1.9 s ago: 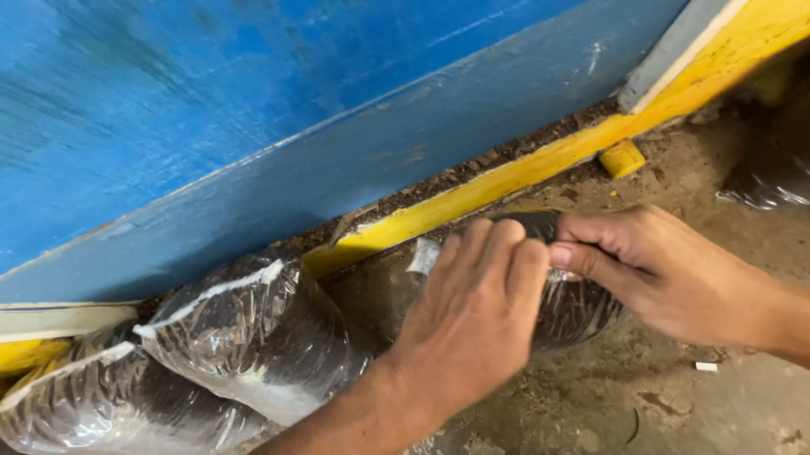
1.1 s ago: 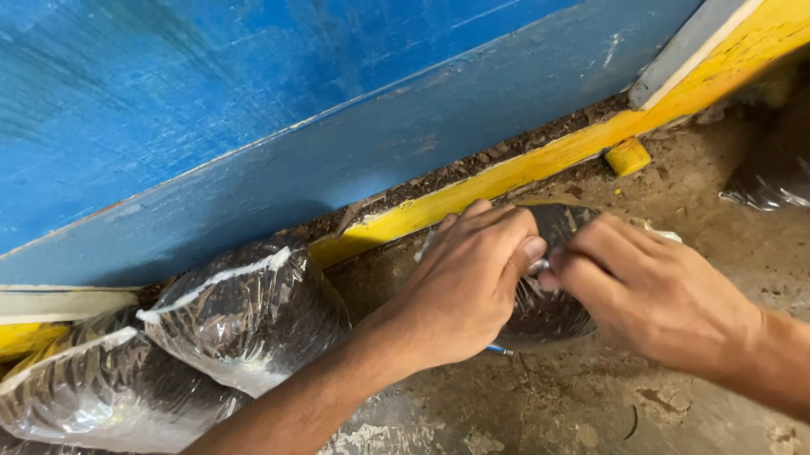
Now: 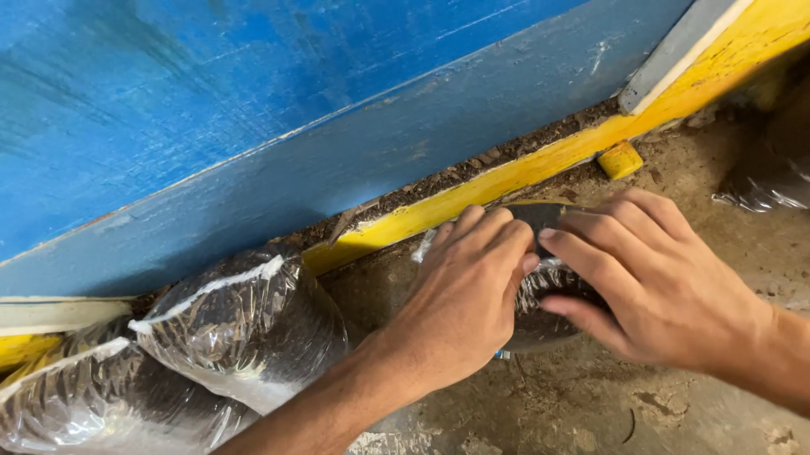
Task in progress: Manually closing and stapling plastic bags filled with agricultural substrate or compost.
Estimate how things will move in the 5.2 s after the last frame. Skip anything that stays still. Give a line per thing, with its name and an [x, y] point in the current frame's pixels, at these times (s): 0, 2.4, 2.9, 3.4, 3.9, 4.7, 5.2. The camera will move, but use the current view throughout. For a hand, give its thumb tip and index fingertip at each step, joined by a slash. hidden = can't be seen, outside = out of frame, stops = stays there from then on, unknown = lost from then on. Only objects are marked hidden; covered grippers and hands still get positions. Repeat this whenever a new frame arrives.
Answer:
clear plastic bag of dark compost: [532, 273] [546, 264] [529, 262] [523, 252] [511, 248] [520, 251] [506, 257]
left hand: [529, 265]/[521, 274] [537, 279]/[532, 273] [506, 278]/[543, 246] [513, 280]/[545, 240] [546, 312]/[532, 244] [514, 273]/[514, 260] [511, 286]/[514, 256]

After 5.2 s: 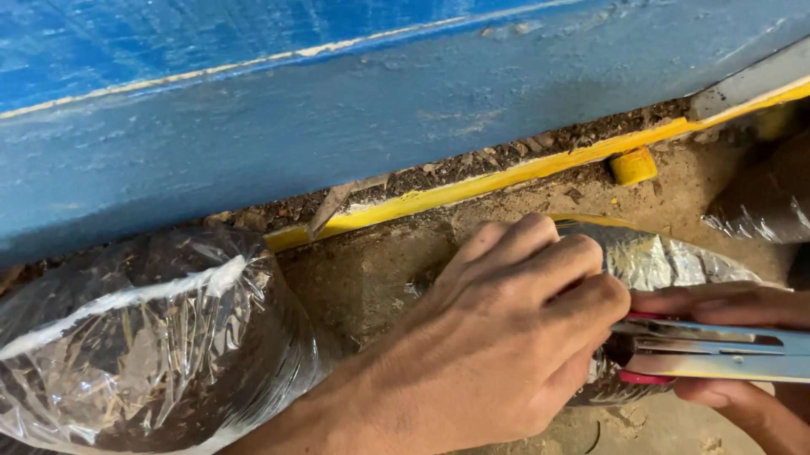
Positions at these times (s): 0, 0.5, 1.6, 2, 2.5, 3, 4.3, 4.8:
clear plastic bag of dark compost: [595, 312] [604, 315] [640, 300] [624, 298] [599, 286] [585, 278] [579, 286] [571, 282]
metal stapler with pink tips: [715, 351] [722, 349] [773, 330] outside stops
left hand: [599, 354]/[606, 313] [619, 388]/[610, 301] [650, 330]/[669, 303] [629, 314]/[642, 303] [642, 299]/[629, 296] [658, 287]/[649, 289] [669, 292]/[641, 302] [668, 292]/[645, 295]
right hand: [692, 379]/[705, 308] [655, 365]/[671, 311] [765, 360]/[782, 342] [774, 348]/outside [684, 277]/[670, 267] [683, 264]/[667, 261] [683, 294]/[704, 288] [676, 306]/[673, 293]

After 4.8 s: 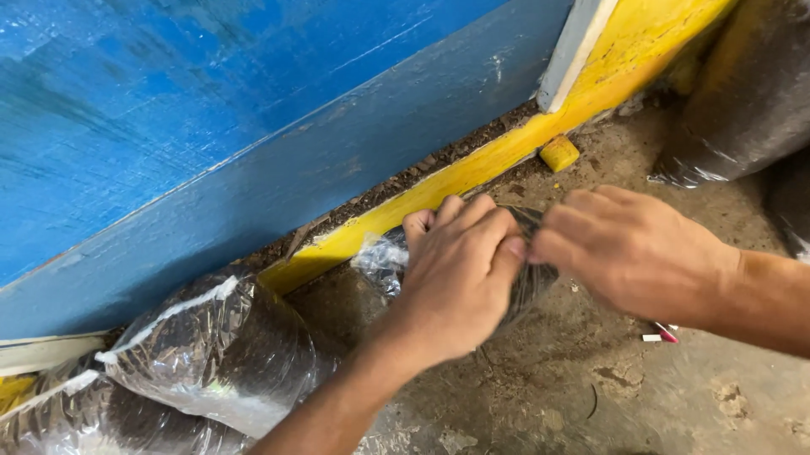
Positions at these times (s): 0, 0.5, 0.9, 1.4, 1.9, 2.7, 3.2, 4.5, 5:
clear plastic bag of dark compost: [463, 265] [467, 269] [459, 271] [458, 277] [458, 273] [458, 278] stops
left hand: [520, 249]/[515, 257] [546, 273]/[531, 266] [529, 266]/[521, 272] [549, 281]/[523, 259] [532, 268]/[527, 271] [540, 275]/[531, 275] [553, 278]/[532, 267] [558, 297]/[535, 266] [545, 290]/[535, 283]
right hand: [558, 255]/[554, 245] [530, 245]/[540, 275] [576, 279]/[555, 247] [541, 250]/[553, 253] [570, 285]/[550, 246] [563, 263]/[567, 249] [569, 274]/[560, 261] [547, 272]/[577, 304] [573, 286]/[584, 268]

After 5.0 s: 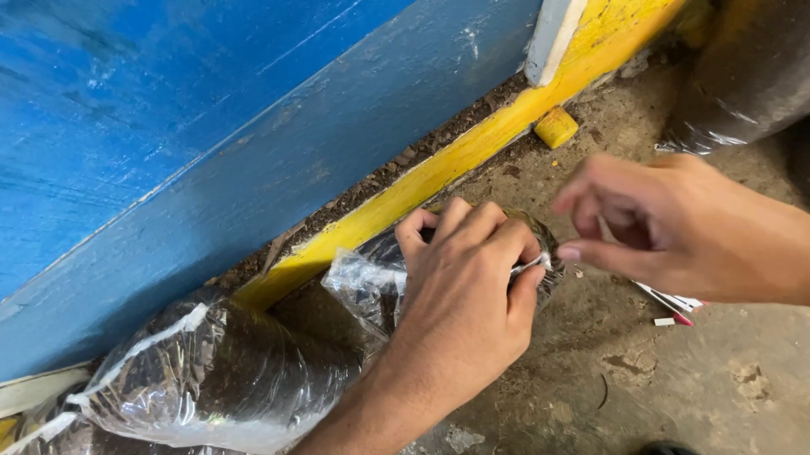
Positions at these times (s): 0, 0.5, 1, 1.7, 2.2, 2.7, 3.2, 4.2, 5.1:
clear plastic bag of dark compost: [443, 276] [442, 275] [442, 275] [415, 301] [399, 297] [416, 275] [435, 271] stops
metal stapler with pink tips: [671, 301] [671, 301] [671, 301] [671, 301] [671, 301] [671, 301] [654, 277] [643, 320] [594, 304]
left hand: [541, 281]/[530, 274] [537, 280]/[522, 266] [525, 283]/[512, 265] [496, 280]/[484, 280] [486, 283]/[476, 267] [506, 273]/[497, 261] [515, 270]/[509, 263] stops
right hand: [573, 270]/[585, 248] [558, 280]/[546, 251] [547, 276]/[545, 252] unknown

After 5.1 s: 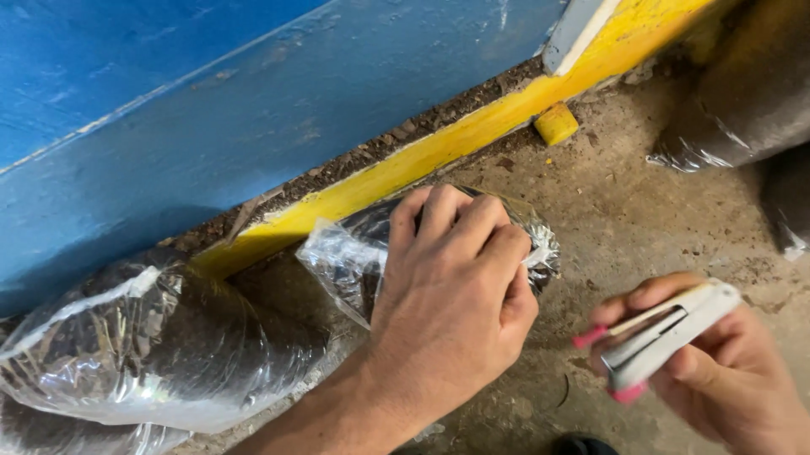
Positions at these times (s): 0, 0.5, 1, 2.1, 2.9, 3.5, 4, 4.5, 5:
clear plastic bag of dark compost: [428, 258] [426, 250] [427, 250] [427, 248] [463, 260] [459, 263] [457, 257] [462, 261] [454, 260]
metal stapler with pink tips: [661, 335] [616, 267] [603, 268] [603, 250] [760, 295] [750, 326] [738, 357] [738, 357] hidden
left hand: [520, 273]/[514, 261] [529, 274]/[516, 256] [531, 288]/[520, 251] [558, 271]/[533, 234] [441, 279]/[436, 214] [370, 256]/[426, 225] [425, 222]/[413, 221] [431, 207]/[412, 246] [383, 184]/[361, 226]
right hand: [696, 350]/[638, 298] [605, 288]/[615, 236] [598, 296]/[597, 235] [581, 263]/[579, 219] [673, 256]/[659, 198] [512, 285]/[502, 191] [447, 247]/[458, 229] [447, 222]/[462, 240] [448, 221]/[461, 235]

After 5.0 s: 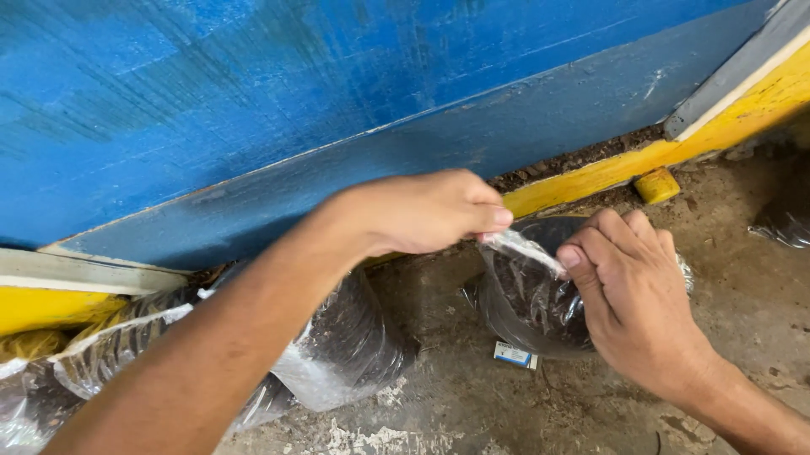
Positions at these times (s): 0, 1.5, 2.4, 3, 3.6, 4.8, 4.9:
left hand: [512, 220]/[486, 249] [546, 237]/[492, 278] [534, 252]/[508, 276] [527, 254]/[497, 284] [535, 245]/[472, 271] [530, 230]/[511, 263] [528, 224]/[510, 265]
right hand: [563, 252]/[568, 266] [544, 266]/[550, 257] [526, 295]/[540, 269] [540, 273]/[543, 262] [545, 263]/[545, 255] [520, 272]/[529, 258] [526, 269]/[531, 256]

